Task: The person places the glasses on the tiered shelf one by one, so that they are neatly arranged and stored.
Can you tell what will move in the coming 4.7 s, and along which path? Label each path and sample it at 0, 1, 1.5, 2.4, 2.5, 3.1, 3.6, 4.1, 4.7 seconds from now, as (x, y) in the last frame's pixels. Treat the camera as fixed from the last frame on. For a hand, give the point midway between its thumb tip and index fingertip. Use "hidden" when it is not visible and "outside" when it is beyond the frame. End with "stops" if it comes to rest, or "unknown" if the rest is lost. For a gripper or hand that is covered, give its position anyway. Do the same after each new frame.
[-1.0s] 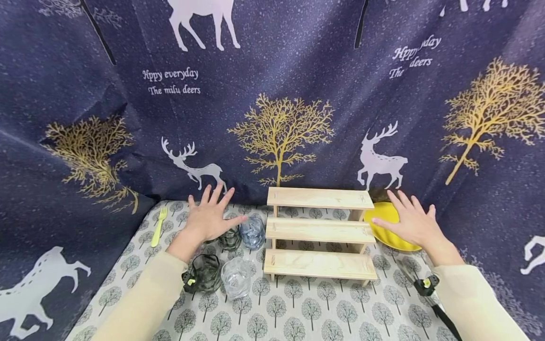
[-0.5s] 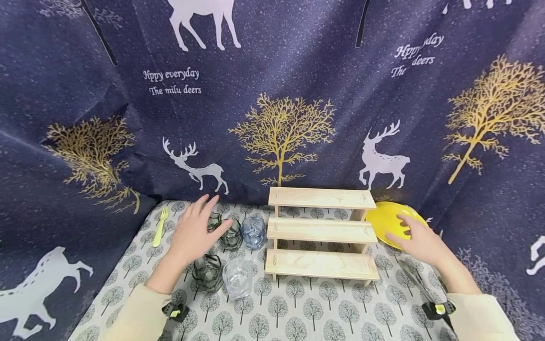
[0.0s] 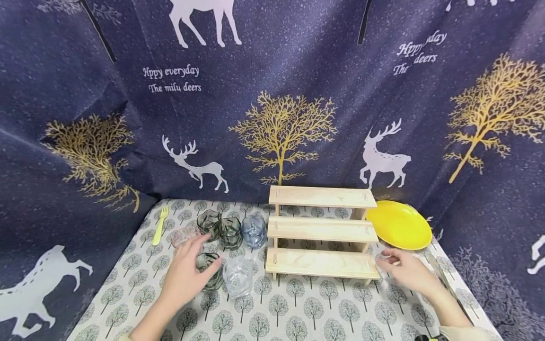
dark smoky glass tumbler: (209, 270) (206, 270) (207, 270) (204, 250) (213, 242) (280, 204) (332, 187) (349, 186) (349, 186)
left hand: (213, 245) (207, 269) (207, 269) (206, 248) (213, 242) (282, 203) (332, 186) (349, 184) (345, 179)

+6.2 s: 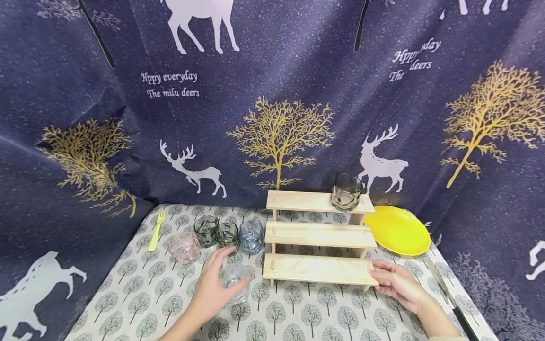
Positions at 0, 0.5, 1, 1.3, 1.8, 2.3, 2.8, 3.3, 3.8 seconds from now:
clear glass tumbler: (236, 280) (235, 280) (235, 281) (235, 281) (238, 283) (246, 265) (274, 221) (298, 194) (301, 191)
left hand: (242, 263) (237, 278) (234, 283) (234, 284) (237, 287) (249, 267) (275, 222) (299, 192) (302, 187)

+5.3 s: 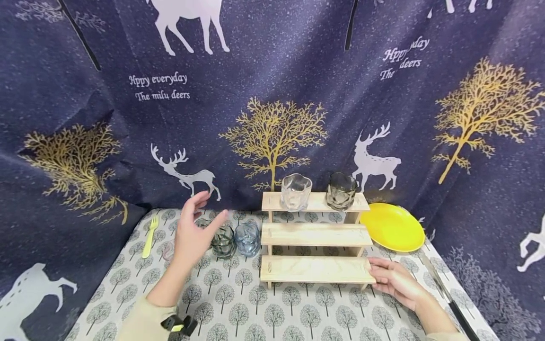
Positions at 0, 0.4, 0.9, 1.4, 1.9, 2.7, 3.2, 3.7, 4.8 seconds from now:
pink glass tumbler: (169, 251) (169, 251) (177, 252) (177, 252) (179, 251) (172, 248) (198, 239) (244, 229) (336, 226)
left hand: (215, 203) (181, 237) (172, 253) (176, 254) (178, 251) (173, 245) (201, 237) (250, 228) (342, 226)

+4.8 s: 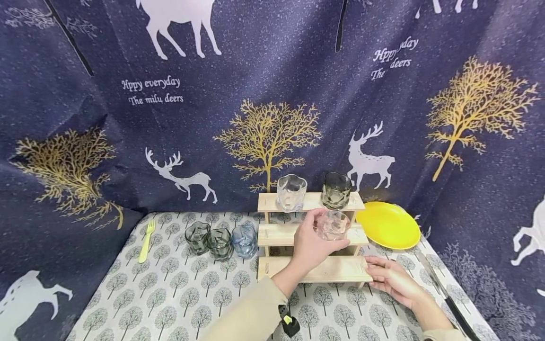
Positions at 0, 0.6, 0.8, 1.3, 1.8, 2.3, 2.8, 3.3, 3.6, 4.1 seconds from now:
left hand: (337, 226) (342, 225) (342, 225) (332, 223) (277, 220) (207, 222) (189, 236) stops

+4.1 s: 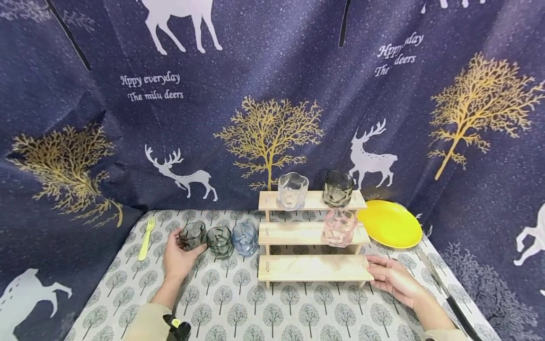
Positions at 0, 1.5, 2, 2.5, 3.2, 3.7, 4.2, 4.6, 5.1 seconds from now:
dark smoky glass tumbler: (192, 236) (254, 227) (285, 228) (292, 227) stops
left hand: (190, 237) (255, 229) (285, 231) (292, 228) (268, 225) (228, 222) (214, 237) (218, 241) (219, 243)

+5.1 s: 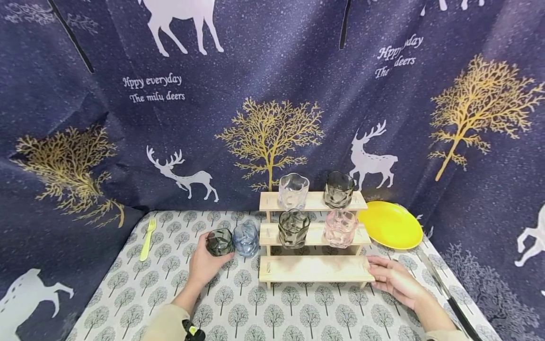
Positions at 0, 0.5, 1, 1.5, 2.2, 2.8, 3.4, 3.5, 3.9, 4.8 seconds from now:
dark smoky glass tumbler: (220, 242) (216, 243) (220, 249) (255, 261) (317, 270) (339, 267) stops
left hand: (220, 243) (218, 244) (223, 249) (258, 262) (320, 273) (341, 271) (342, 268) (341, 268) (312, 269) (241, 232)

